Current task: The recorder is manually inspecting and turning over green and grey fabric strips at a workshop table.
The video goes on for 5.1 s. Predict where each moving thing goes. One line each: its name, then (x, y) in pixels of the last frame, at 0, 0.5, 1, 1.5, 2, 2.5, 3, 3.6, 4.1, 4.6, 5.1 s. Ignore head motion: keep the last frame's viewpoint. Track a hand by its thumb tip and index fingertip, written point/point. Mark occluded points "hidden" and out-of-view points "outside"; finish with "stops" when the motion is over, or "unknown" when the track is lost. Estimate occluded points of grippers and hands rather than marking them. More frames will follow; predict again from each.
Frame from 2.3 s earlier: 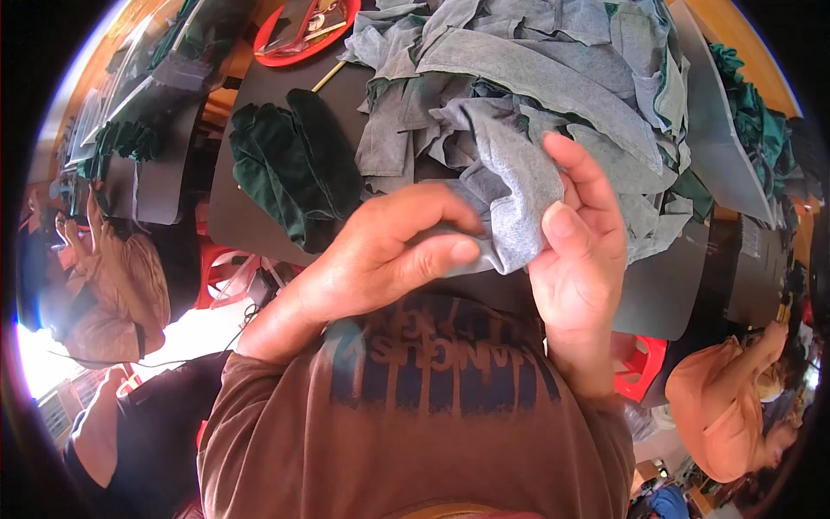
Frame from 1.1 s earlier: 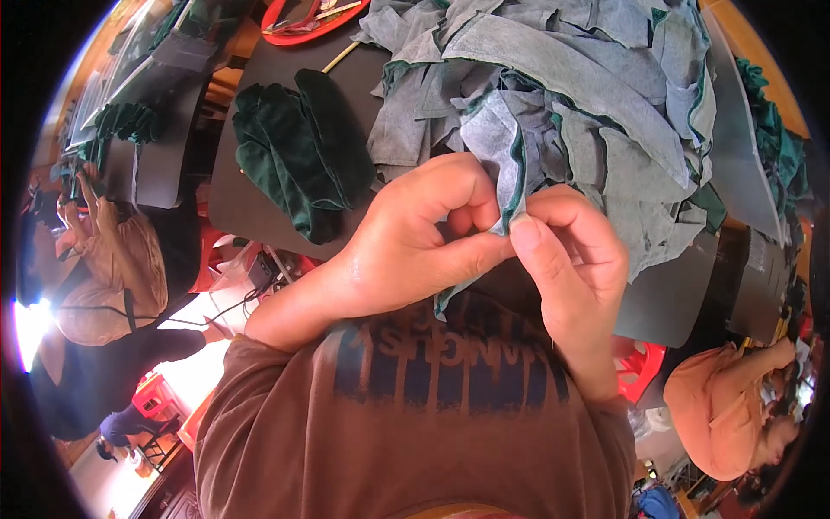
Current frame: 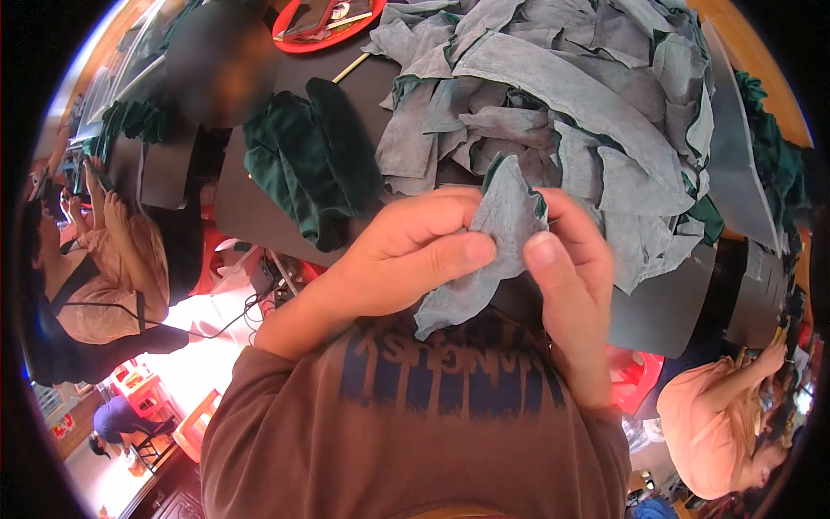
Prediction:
grey and green fabric strip: (503, 234) (531, 246) (481, 211) (501, 202) (520, 231) (492, 193) (491, 188) (504, 180) (514, 186) (514, 159) (491, 167)
left hand: (486, 240)/(502, 241) (505, 263)/(510, 247) (457, 153)/(470, 168) (445, 229)/(441, 208) (467, 234)/(483, 203) (491, 249)/(474, 223) (485, 231)/(481, 221) (477, 246)/(505, 232) (479, 304)/(517, 216) (476, 246)/(527, 211) (482, 280)/(525, 211)
right hand: (523, 245)/(528, 209) (561, 233)/(576, 235) (495, 246)/(498, 246) (525, 193)/(539, 226) (545, 182)/(504, 228) (583, 208)/(512, 215) (510, 242)/(525, 211) (516, 233)/(539, 213) (516, 238)/(532, 229) (532, 237)/(554, 224) (558, 219)/(551, 174)

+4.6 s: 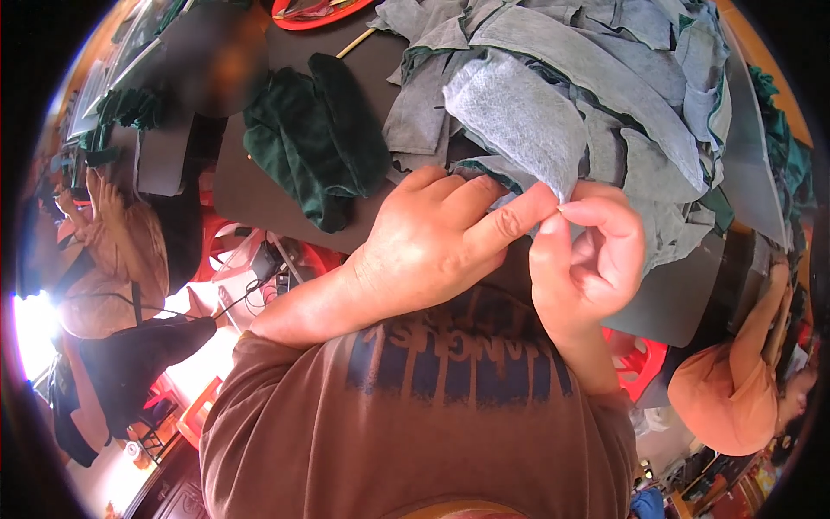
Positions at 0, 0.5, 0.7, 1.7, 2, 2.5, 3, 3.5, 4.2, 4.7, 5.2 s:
grey and green fabric strip: (532, 136) (511, 142) (546, 157) (513, 152) (495, 162) (560, 163) (550, 159) (525, 162) (514, 170) (493, 173) (484, 206)
left hand: (490, 227)/(546, 191) (496, 262)/(547, 189) (493, 274)/(534, 178) (479, 288)/(520, 149) (356, 250)/(527, 145) (488, 303)/(552, 150) (494, 345)/(543, 187) (512, 274)/(529, 156) (471, 177)/(518, 159) (479, 177)/(506, 131) (501, 250)/(524, 212)
right hand: (551, 217)/(575, 205) (583, 199)/(574, 151) (569, 193)/(574, 162) (478, 211)/(488, 192) (450, 235)/(461, 198) (472, 236)/(489, 220) (595, 247)/(556, 157) (481, 206)/(457, 141) (490, 183)/(458, 138) (502, 199)/(496, 119) (523, 245)/(507, 149)

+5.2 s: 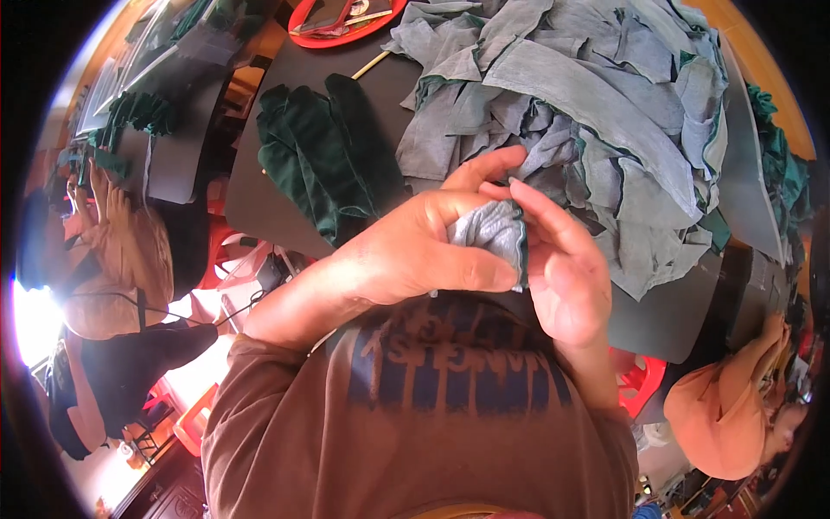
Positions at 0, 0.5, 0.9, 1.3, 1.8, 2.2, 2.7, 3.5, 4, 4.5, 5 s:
grey and green fabric strip: (493, 234) (496, 249) (489, 245) (495, 228) (493, 222) (501, 214) (521, 242) (502, 259) (528, 286) (517, 229) (504, 230)
left hand: (508, 275)/(529, 239) (510, 302)/(517, 275) (497, 276)/(503, 254) (481, 226)/(490, 205) (494, 217)/(491, 213) (490, 240)/(498, 227) (510, 221)/(505, 199) (497, 203)/(498, 207) (502, 229)/(494, 222) (463, 192)/(470, 163) (444, 186)/(458, 156)
right hand: (528, 270)/(515, 180) (528, 251)/(539, 219) (521, 263)/(542, 242) (505, 259)/(523, 247) (502, 245)/(509, 204) (520, 218)/(521, 197) (527, 238)/(539, 210) (537, 257)/(551, 233) (532, 239)/(527, 202) (544, 226)/(533, 215) (536, 240)/(523, 232)

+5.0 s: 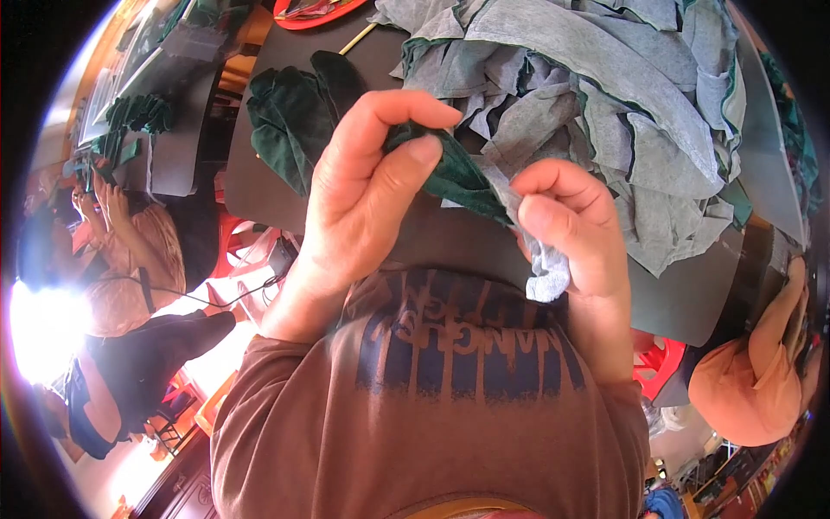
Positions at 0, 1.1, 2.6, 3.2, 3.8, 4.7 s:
grey and green fabric strip: (499, 195) (544, 165) (611, 188) (533, 116) (544, 137) (566, 165)
left hand: (429, 149)/(442, 116) (457, 199)/(496, 181) (502, 233)/(570, 205) (471, 208)/(505, 130) (491, 295)/(527, 142) (514, 318)/(544, 174)
right hand: (537, 205)/(522, 197) (630, 165)/(538, 146) (613, 181)/(554, 155) (508, 181)/(508, 171) (474, 220)/(491, 212) (555, 177)/(487, 134)

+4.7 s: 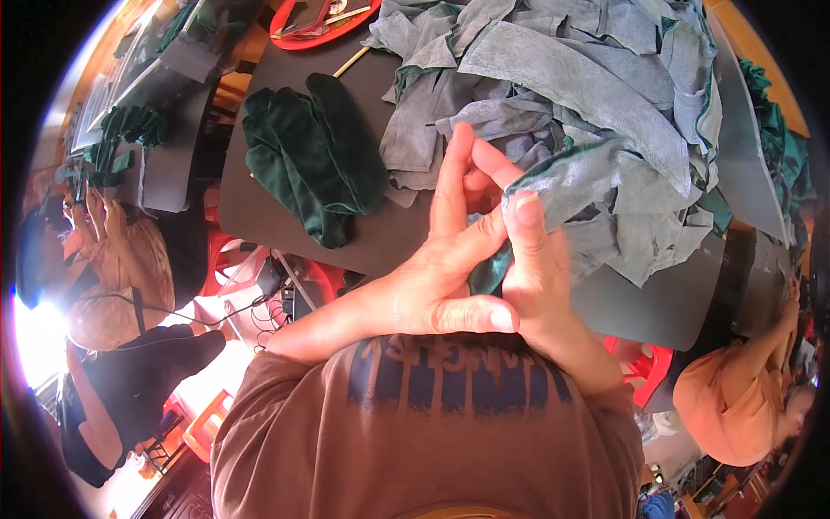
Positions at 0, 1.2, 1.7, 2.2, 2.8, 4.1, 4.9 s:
grey and green fabric strip: (551, 188) (515, 207) (523, 230) (511, 231) (517, 238) (513, 241) (505, 267)
left hand: (505, 332)/(531, 196) (502, 208)/(509, 187) (500, 293)/(536, 240) (482, 326)/(512, 237) (449, 283)/(535, 259) (528, 298)/(556, 251) (502, 307)/(516, 284)
right hand: (541, 201)/(476, 159) (496, 248)/(506, 159) (548, 212)/(511, 177) (535, 216)/(509, 167) (503, 251)/(457, 212) (512, 272)/(496, 174) (538, 290)/(497, 224)

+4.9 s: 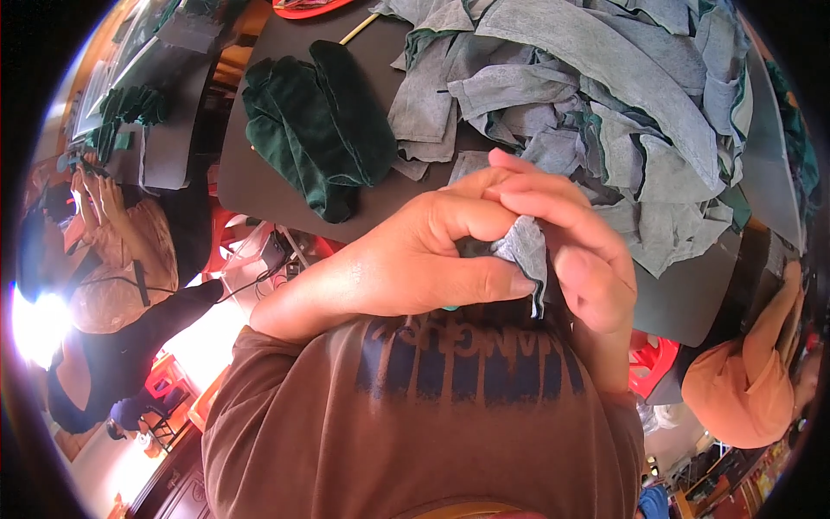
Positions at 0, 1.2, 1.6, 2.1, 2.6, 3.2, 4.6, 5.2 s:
grey and green fabric strip: (521, 249) (513, 251) (513, 246) (514, 218) (519, 213) (529, 196) (534, 220) (484, 165)
left hand: (516, 292)/(533, 268) (493, 283)/(509, 238) (495, 267)/(514, 233) (493, 229)/(516, 208) (502, 212)/(525, 187) (515, 189)/(523, 168) (532, 208)/(540, 189) (435, 143)/(430, 127)
right hand: (557, 276)/(514, 201) (528, 238)/(522, 220) (530, 239)/(543, 222) (539, 226)/(557, 210) (535, 229)/(558, 213) (535, 218)/(556, 196) (533, 218)/(554, 191) (519, 207)/(501, 200)

